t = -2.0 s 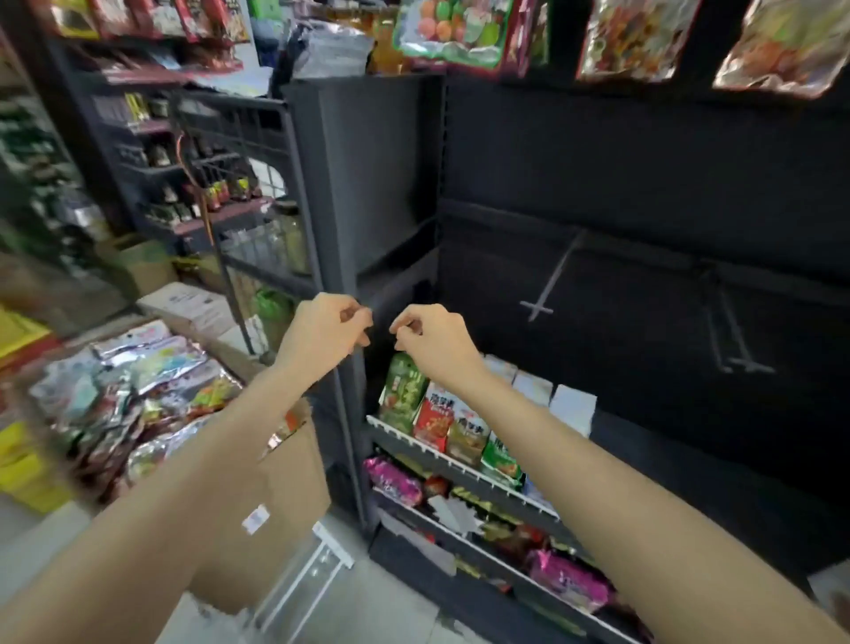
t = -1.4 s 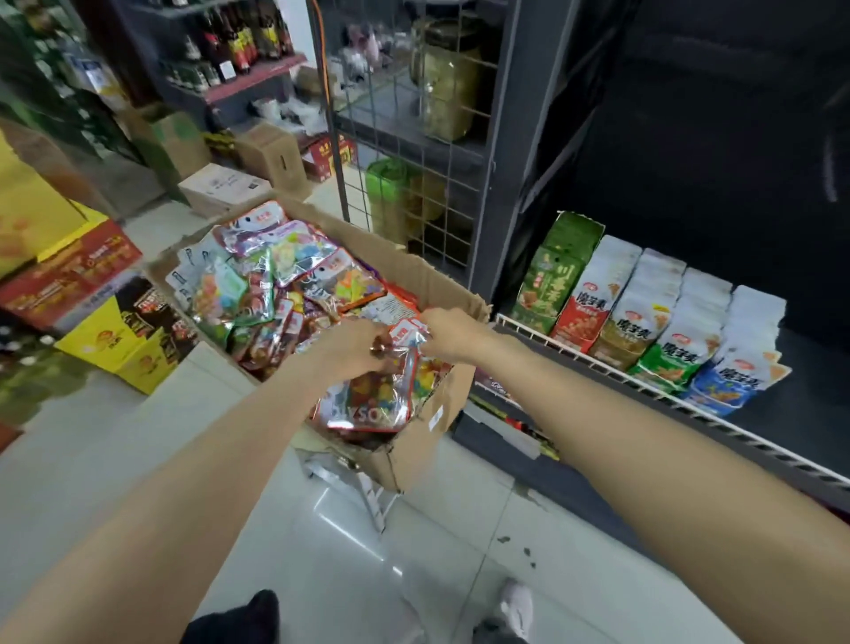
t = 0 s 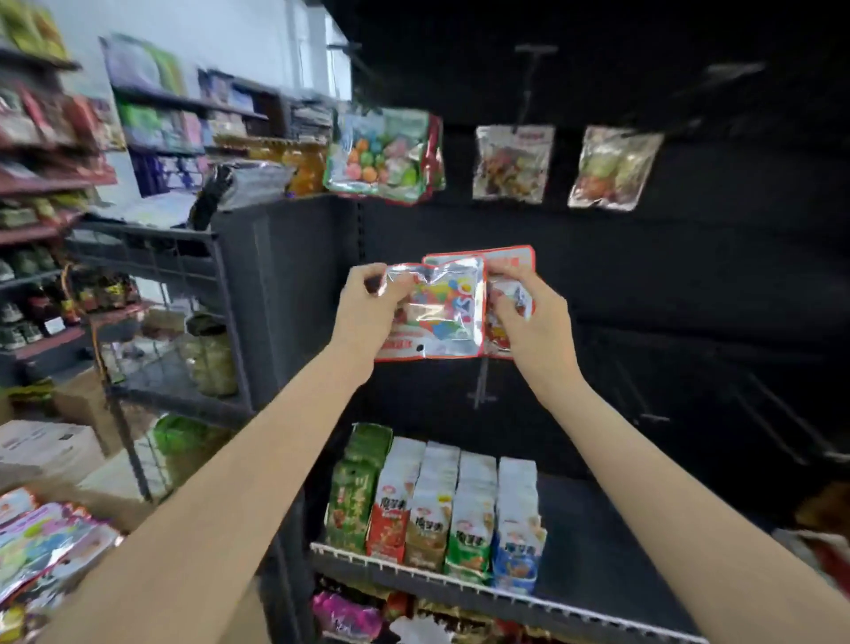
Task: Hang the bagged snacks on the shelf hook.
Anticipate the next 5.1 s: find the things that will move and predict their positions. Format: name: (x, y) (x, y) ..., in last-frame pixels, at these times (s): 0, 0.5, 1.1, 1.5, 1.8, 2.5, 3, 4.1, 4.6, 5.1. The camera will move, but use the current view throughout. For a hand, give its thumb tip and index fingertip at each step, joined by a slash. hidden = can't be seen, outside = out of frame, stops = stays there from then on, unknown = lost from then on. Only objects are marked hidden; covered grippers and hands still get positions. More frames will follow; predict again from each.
red-edged jelly bean bag: (494, 300) (653, 199) (583, 206) (547, 247) (555, 160) (518, 165) (520, 153) hidden hidden hidden
red-edged jelly bean bag: (432, 309) (564, 162) (542, 178) (514, 193) (471, 153) (451, 162) (461, 161) (523, 163) (516, 157) (518, 155)
left hand: (410, 274)/(396, 265) (551, 169)/(559, 167) (527, 180)/(528, 168) (544, 179)/(515, 117) (464, 114)/(438, 106) (439, 116)/(414, 108) (453, 124)/(432, 117) (510, 133)/(508, 77) (507, 171)/(498, 108) (492, 155)/(493, 128)
right hand: (500, 293)/(486, 263) (675, 176)/(673, 150) (600, 144)/(586, 167) (542, 174)/(546, 198) (570, 124)/(552, 116) (532, 147)/(529, 122) (517, 148)/(524, 135) (554, 123)/(550, 88) (535, 174)/(542, 111) (530, 175)/(538, 131)

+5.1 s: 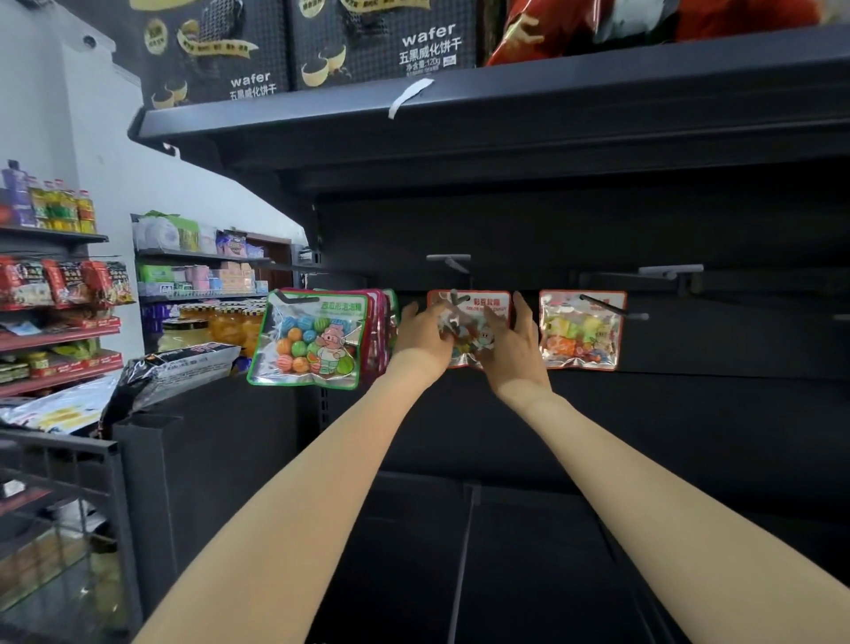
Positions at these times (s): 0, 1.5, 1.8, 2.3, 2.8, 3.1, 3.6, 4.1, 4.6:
red-edged jelly bean bag: (470, 328) hidden hidden hidden (455, 335) (455, 335) hidden hidden hidden
red-edged jelly bean bag: hidden outside outside outside outside (346, 492) (442, 351) (450, 349) (462, 348)
red-edged jelly bean bag: hidden hidden outside outside (232, 578) (349, 420) (388, 346) (382, 342) (378, 351)
right hand: (484, 348)/(487, 303) outside outside outside (192, 616)/(176, 600) (345, 463)/(357, 427) (453, 328)/(466, 284) (455, 321)/(467, 281) (469, 324)/(469, 295)

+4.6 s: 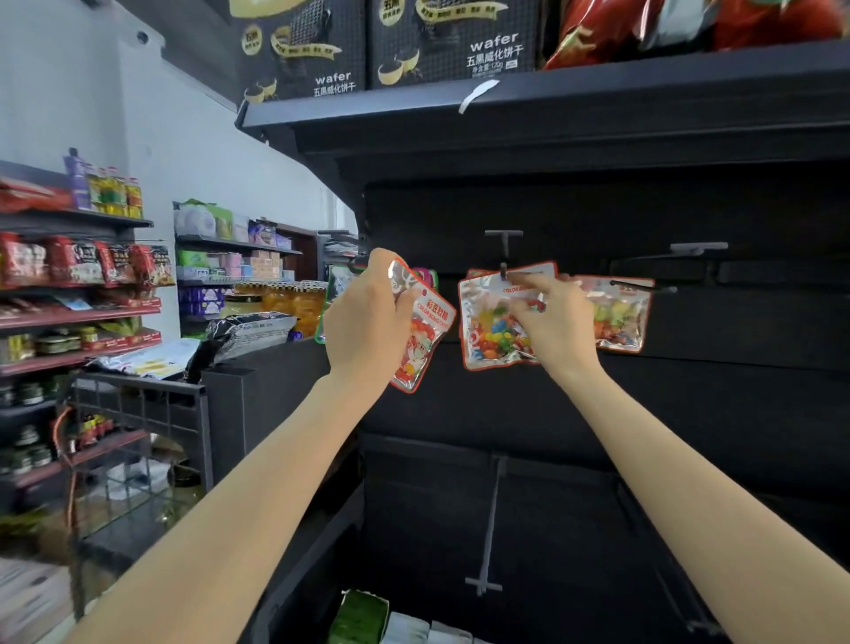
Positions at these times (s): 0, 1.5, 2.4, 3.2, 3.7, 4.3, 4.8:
red-edged jelly bean bag: (418, 327) (486, 319) (497, 312) stops
left hand: (413, 278)/(390, 261) (477, 290)/(476, 264) (498, 323)/(484, 276) (443, 340)/(450, 338) (115, 608)/(127, 605) outside outside
right hand: (512, 296)/(512, 272) (526, 278)/(514, 258) (518, 325)/(513, 274) (464, 336)/(457, 329) (176, 580)/(160, 581) outside outside

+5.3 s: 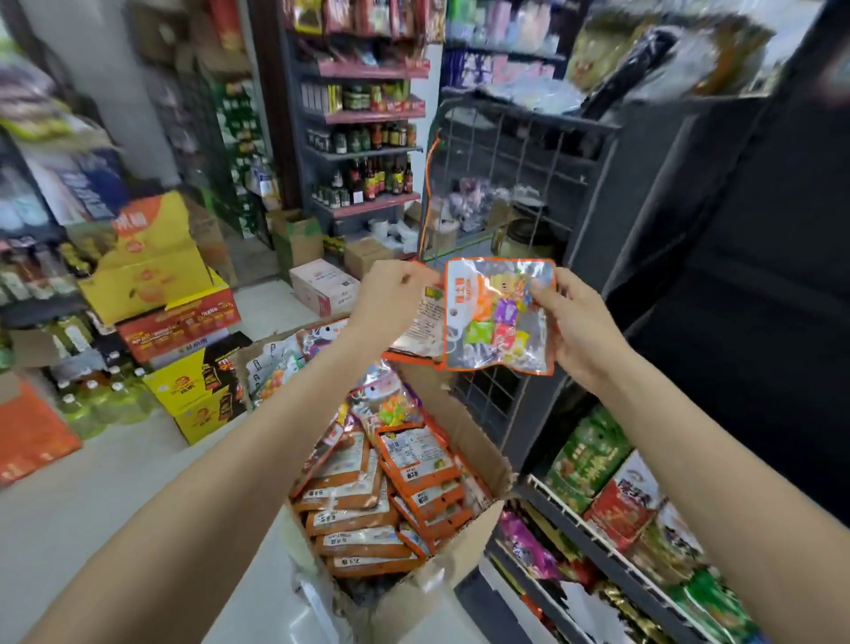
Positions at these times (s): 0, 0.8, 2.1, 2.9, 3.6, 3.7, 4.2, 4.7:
orange-edged fruit candy bag: (498, 316) outside outside hidden hidden hidden hidden hidden
orange-edged fruit candy bag: (420, 323) outside hidden hidden hidden hidden hidden hidden
left hand: (419, 274)/(448, 278) outside unknown
right hand: (530, 283)/(519, 278) outside outside unknown

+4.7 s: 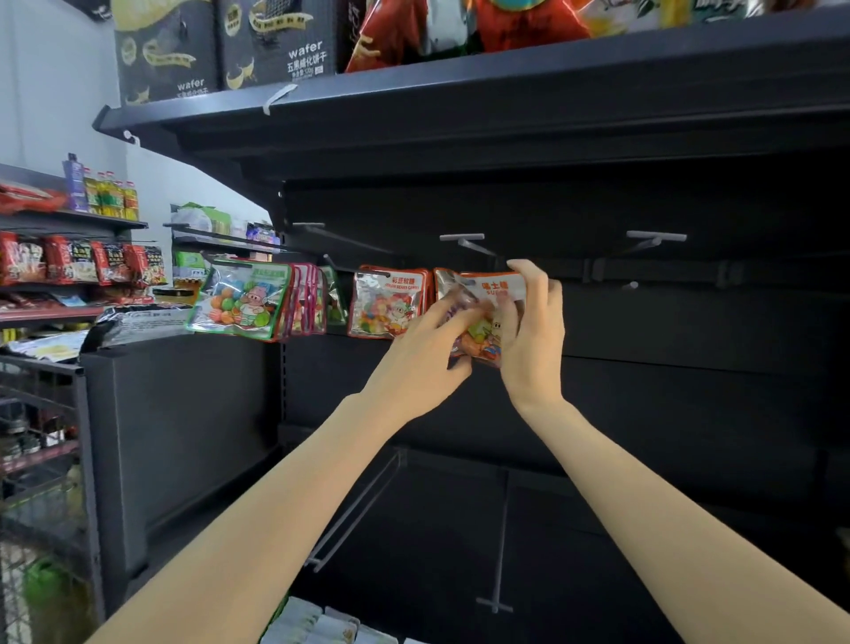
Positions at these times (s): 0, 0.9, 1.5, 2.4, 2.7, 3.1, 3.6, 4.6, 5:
orange-edged fruit candy bag: (486, 316) (494, 306) stops
orange-edged fruit candy bag: hidden hidden hidden outside outside outside outside (191, 439) (418, 350)
orange-edged fruit candy bag: hidden hidden hidden outside outside outside outside (99, 453) (333, 356)
left hand: (470, 353)/(485, 297) (484, 322)/(484, 294) (118, 455)/(135, 461) outside outside outside outside (122, 409)/(48, 456) (325, 301)/(306, 315)
right hand: (507, 295)/(508, 261) (512, 322)/(515, 290) (184, 455)/(161, 454) outside outside outside outside (239, 417)/(229, 414) (443, 300)/(445, 307)

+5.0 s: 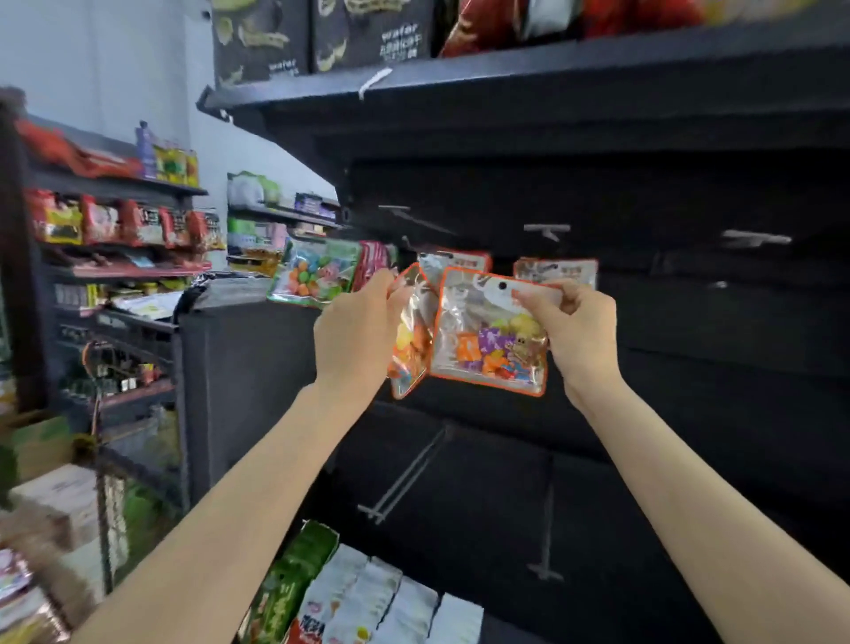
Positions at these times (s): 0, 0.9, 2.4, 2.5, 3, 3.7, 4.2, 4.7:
orange-edged fruit candy bag: (491, 332) (541, 315) (552, 281) hidden hidden hidden hidden hidden
orange-edged fruit candy bag: (412, 332) (464, 312) (503, 312) (517, 307) (541, 311) (540, 310) (549, 301) (554, 293)
left hand: (409, 280)/(388, 292) (465, 263)/(436, 262) (479, 254)/(465, 280) (494, 247)/(480, 281) (516, 273)/(520, 250) (542, 335)/(521, 253) (545, 327)/(531, 266) (550, 318)/(540, 266)
right hand: (519, 285)/(521, 292) (563, 260)/(570, 269) (569, 266)/(552, 262) (555, 263)/(540, 264) (560, 254)/(556, 252) (537, 326)/(572, 257) (551, 339)/(575, 289) (568, 324)/(574, 265)

